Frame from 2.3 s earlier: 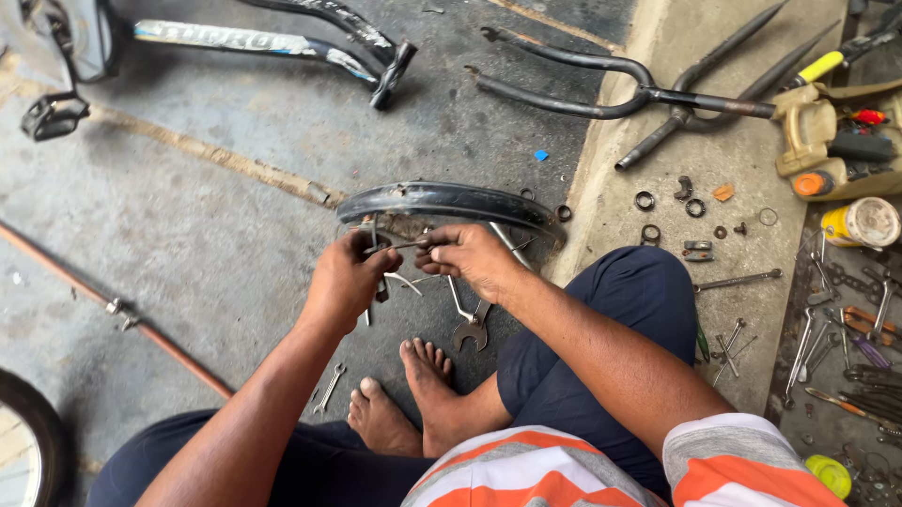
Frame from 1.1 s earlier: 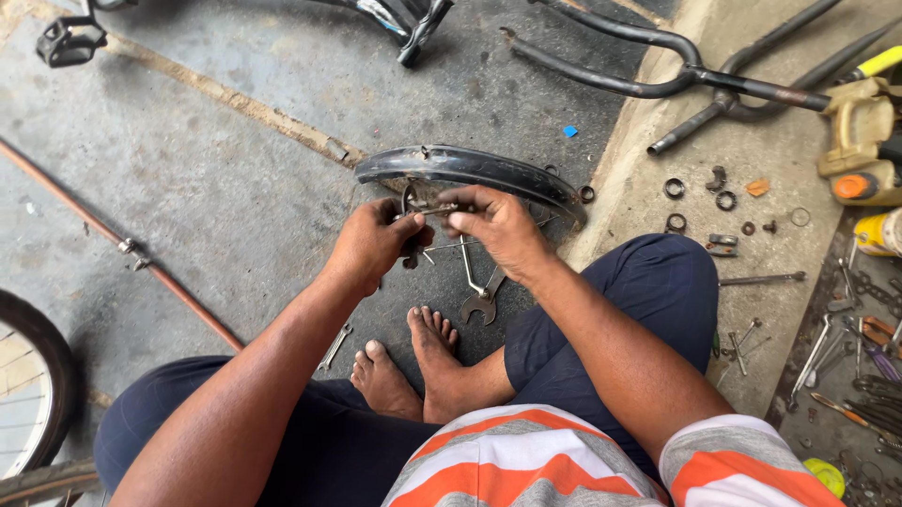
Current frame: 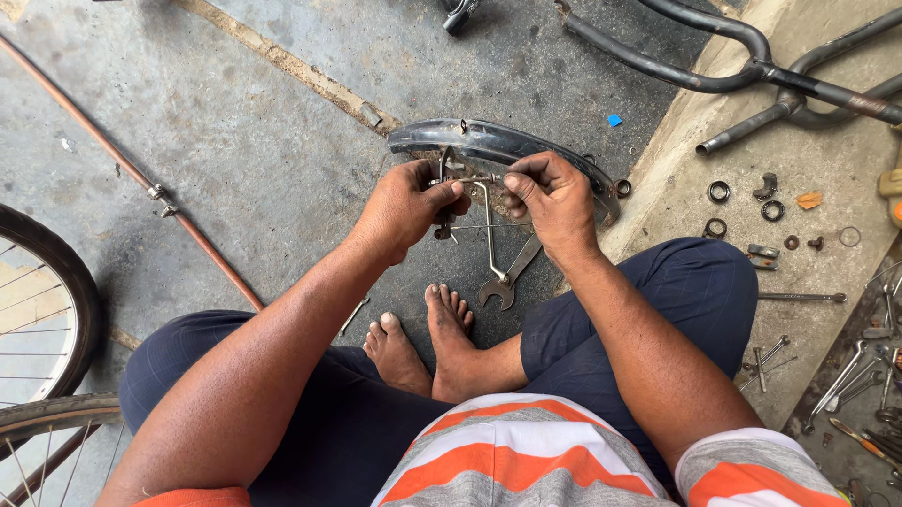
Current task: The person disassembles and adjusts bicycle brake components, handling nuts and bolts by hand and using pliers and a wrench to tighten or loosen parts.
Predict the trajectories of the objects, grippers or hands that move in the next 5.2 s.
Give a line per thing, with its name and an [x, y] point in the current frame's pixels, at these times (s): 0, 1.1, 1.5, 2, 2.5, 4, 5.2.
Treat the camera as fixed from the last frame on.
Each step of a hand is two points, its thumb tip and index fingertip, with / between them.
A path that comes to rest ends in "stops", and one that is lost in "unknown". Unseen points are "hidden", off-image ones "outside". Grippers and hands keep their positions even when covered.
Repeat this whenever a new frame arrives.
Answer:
black bicycle brake caliper: [444, 194] [451, 199] [453, 194] [471, 199] [406, 129] [438, 160] [629, 128]
left hand: [460, 184]/[461, 187] [462, 183]/[463, 192] [469, 195]/[470, 185] [476, 208]/[480, 186] [419, 132]/[419, 121] [427, 159]/[425, 148] [495, 187]/[508, 173]
right hand: [510, 177]/[513, 174] [507, 185]/[508, 180] [514, 187]/[513, 175] [524, 171]/[510, 172] [699, 103]/[688, 97] [461, 192]/[462, 196] [630, 171]/[616, 167]

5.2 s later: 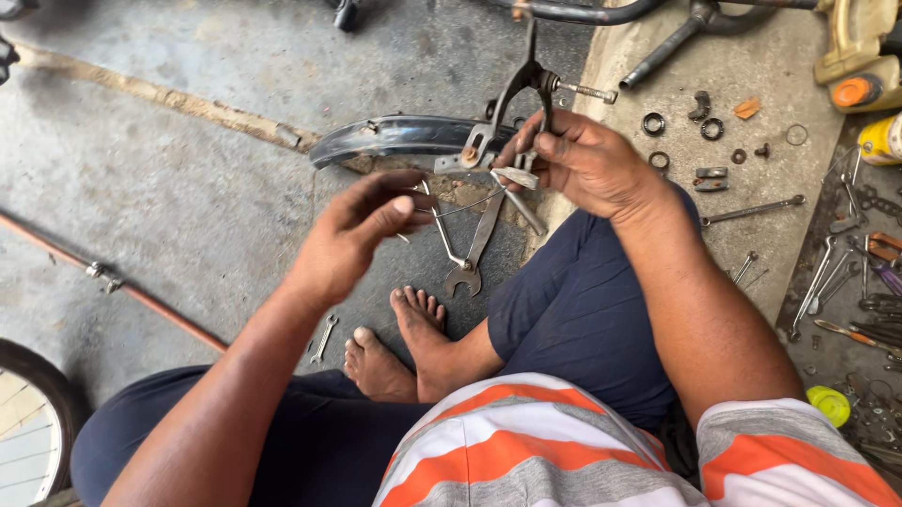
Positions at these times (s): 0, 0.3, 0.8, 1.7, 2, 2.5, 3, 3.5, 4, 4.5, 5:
black bicycle brake caliper: [527, 96] [420, 139] [349, 199] [316, 250] [324, 258] [344, 235] [415, 233] [425, 237] [436, 252] [450, 272] [458, 288]
small silver combination wrench: hidden hidden hidden [808, 270] [817, 258] [736, 257] [624, 255] [460, 251] [443, 247] [447, 255] [452, 265]
left hand: [402, 197]/[420, 174] [381, 179]/[423, 174] [305, 168]/[365, 169] [278, 221]/[302, 241] [276, 218]/[305, 249] [320, 208]/[350, 221] [385, 195]/[420, 223] [393, 209]/[433, 230] [406, 210]/[442, 234] [423, 211]/[449, 239] [427, 224]/[453, 243]
right hand: [541, 140]/[526, 139] [453, 194]/[430, 184] [423, 277]/[426, 260] [784, 294]/[788, 287] [792, 278]/[798, 276] [781, 149]/[795, 143] [677, 175]/[682, 160] [450, 243]/[447, 258] [442, 249]/[460, 247] [449, 262]/[461, 255] [457, 269]/[465, 259]

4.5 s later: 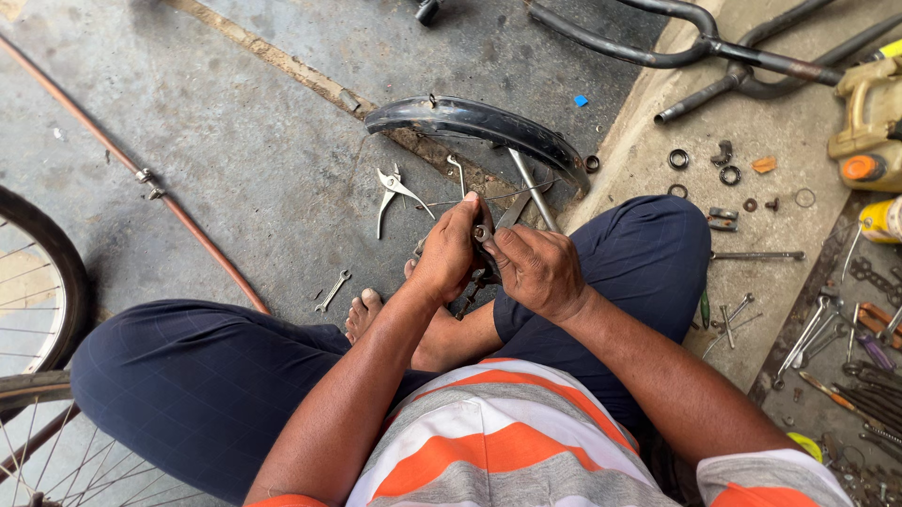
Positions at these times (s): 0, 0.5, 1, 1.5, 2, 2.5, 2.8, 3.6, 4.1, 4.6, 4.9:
black bicycle brake caliper: [481, 258] [484, 276] [483, 283] [483, 265] [464, 210] [469, 208] [475, 227] [441, 272] [427, 279] [423, 273] [421, 270]
left hand: [468, 195]/[487, 226] [468, 209]/[488, 232] [467, 217]/[488, 246] [460, 203]/[485, 231] [436, 175]/[466, 192] [450, 183]/[469, 189] [467, 195]/[478, 177] [425, 215]/[428, 243] [412, 221]/[417, 250] stops
right hand: [487, 244]/[498, 241] [491, 254]/[501, 246] [488, 264]/[498, 253] [481, 245]/[494, 239] [494, 233]/[497, 215] [480, 246]/[485, 220] [486, 243]/[484, 230] [441, 249]/[445, 254] [429, 261]/[437, 268] [419, 261]/[428, 258] [416, 258]/[423, 257]

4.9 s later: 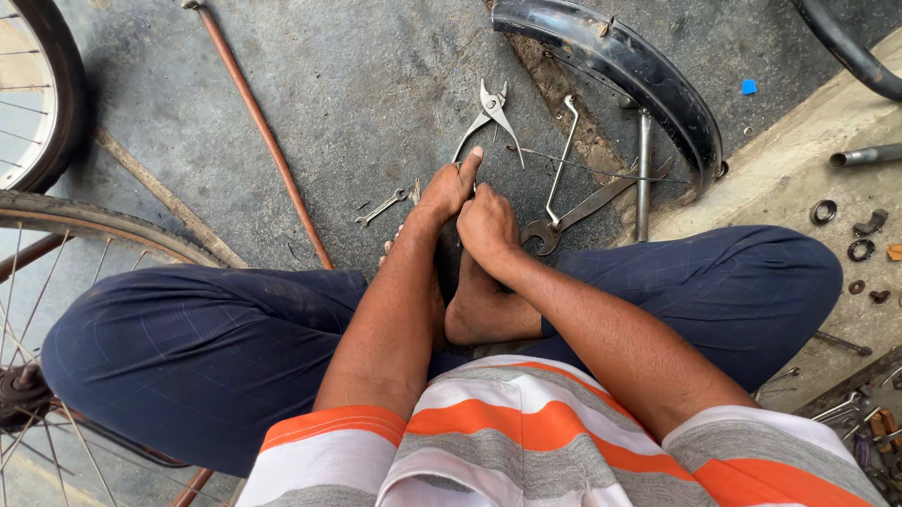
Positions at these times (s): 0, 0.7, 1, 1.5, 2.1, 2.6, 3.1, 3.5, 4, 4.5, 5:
black bicycle brake caliper: [467, 213] [466, 203] [467, 200] [469, 192] [470, 191] [470, 198] [463, 201] [464, 208] [470, 202] [475, 206] [473, 196]
left hand: [477, 150]/[464, 185] [464, 162]/[463, 171] [467, 158]/[464, 180] [467, 154]/[467, 174] [467, 152]/[464, 171] [461, 159]/[467, 171] [463, 162]/[466, 177] [464, 163]/[467, 178] [465, 164]/[472, 176] [468, 164]/[472, 192] [471, 161]/[470, 163]
right hand: [471, 201]/[476, 201] [462, 201]/[473, 193] [462, 192]/[474, 195] [463, 191]/[478, 181] [465, 194]/[485, 172] [486, 187]/[492, 185] [471, 196]/[484, 191] [461, 206]/[467, 197] [471, 203]/[484, 190] [454, 210]/[475, 181] [514, 203]/[511, 189]

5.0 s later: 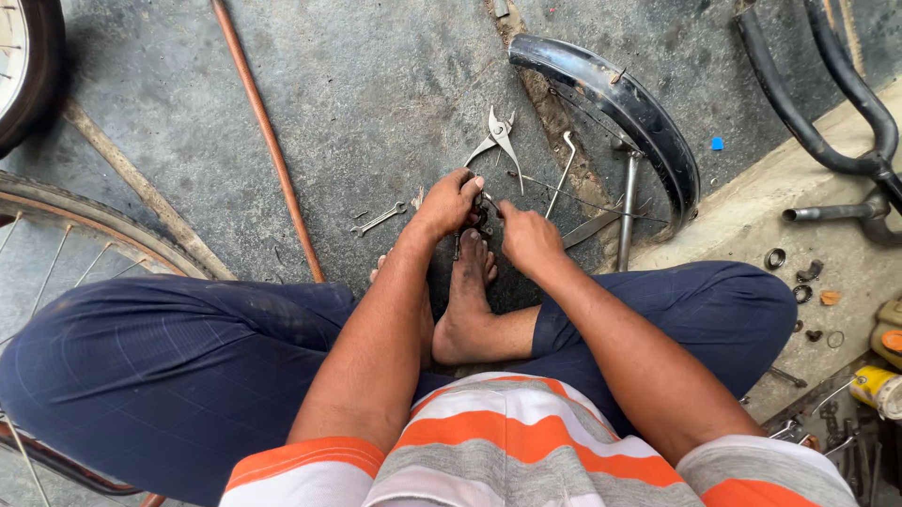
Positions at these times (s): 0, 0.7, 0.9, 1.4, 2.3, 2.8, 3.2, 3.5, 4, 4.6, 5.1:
small silver combination wrench: [492, 203] [491, 196] [492, 194] [488, 198] [481, 205] [470, 193] [477, 185] [522, 173] [507, 228] [498, 214] [490, 214]
left hand: [480, 180]/[474, 181] [477, 184]/[475, 179] [480, 184]/[475, 184] [481, 185]/[479, 198] [472, 176]/[473, 209] [461, 168]/[464, 203] [430, 215]/[433, 175] [428, 224]/[422, 211] [467, 192]/[467, 207] [474, 199]/[479, 210] [470, 197]/[473, 201]
right hand: [514, 226]/[511, 211] [504, 192]/[502, 187] [504, 187]/[507, 188] [497, 204]/[502, 216] [478, 221]/[490, 196] [476, 209]/[478, 197] [494, 207]/[495, 201] [534, 189]/[533, 182] [515, 243]/[512, 232] [502, 230]/[505, 223] [500, 238]/[507, 235]

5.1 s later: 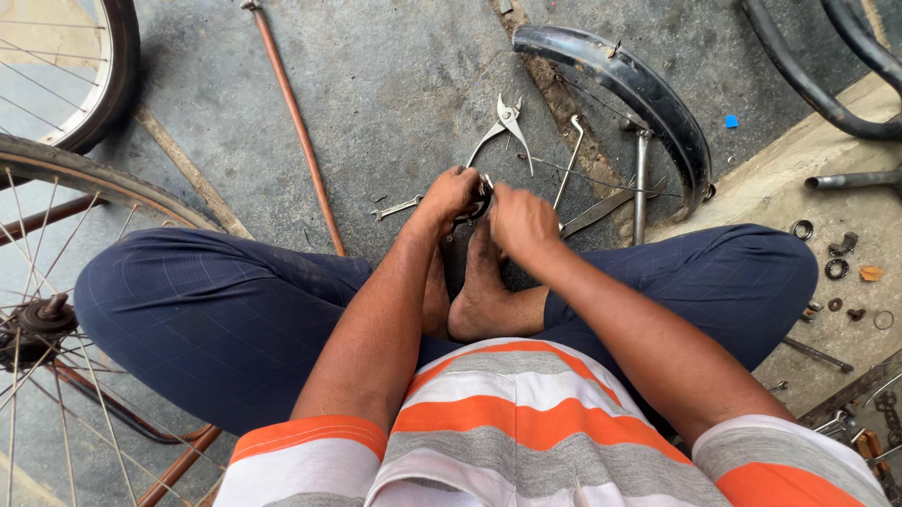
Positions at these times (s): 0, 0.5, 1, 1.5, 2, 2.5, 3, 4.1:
black bicycle brake caliper: [475, 204] [473, 197] [479, 200] [469, 191] [464, 190] stops
small silver combination wrench: [489, 184] [490, 190] [486, 188] [475, 177] [472, 168] [466, 170] [465, 170] [481, 168]
left hand: [474, 175]/[479, 180] [473, 171]/[478, 182] [475, 167]/[475, 182] [460, 153]/[466, 181] [455, 152]/[462, 182] [451, 149]/[461, 179] [450, 149]/[463, 176] [459, 160]/[458, 171]
right hand: [500, 206]/[508, 205] [479, 217]/[494, 172] [463, 207]/[480, 177] [462, 200]/[473, 165] [458, 193]/[470, 153] [455, 195]/[465, 161] [453, 188]/[462, 160] [486, 180]/[484, 167]

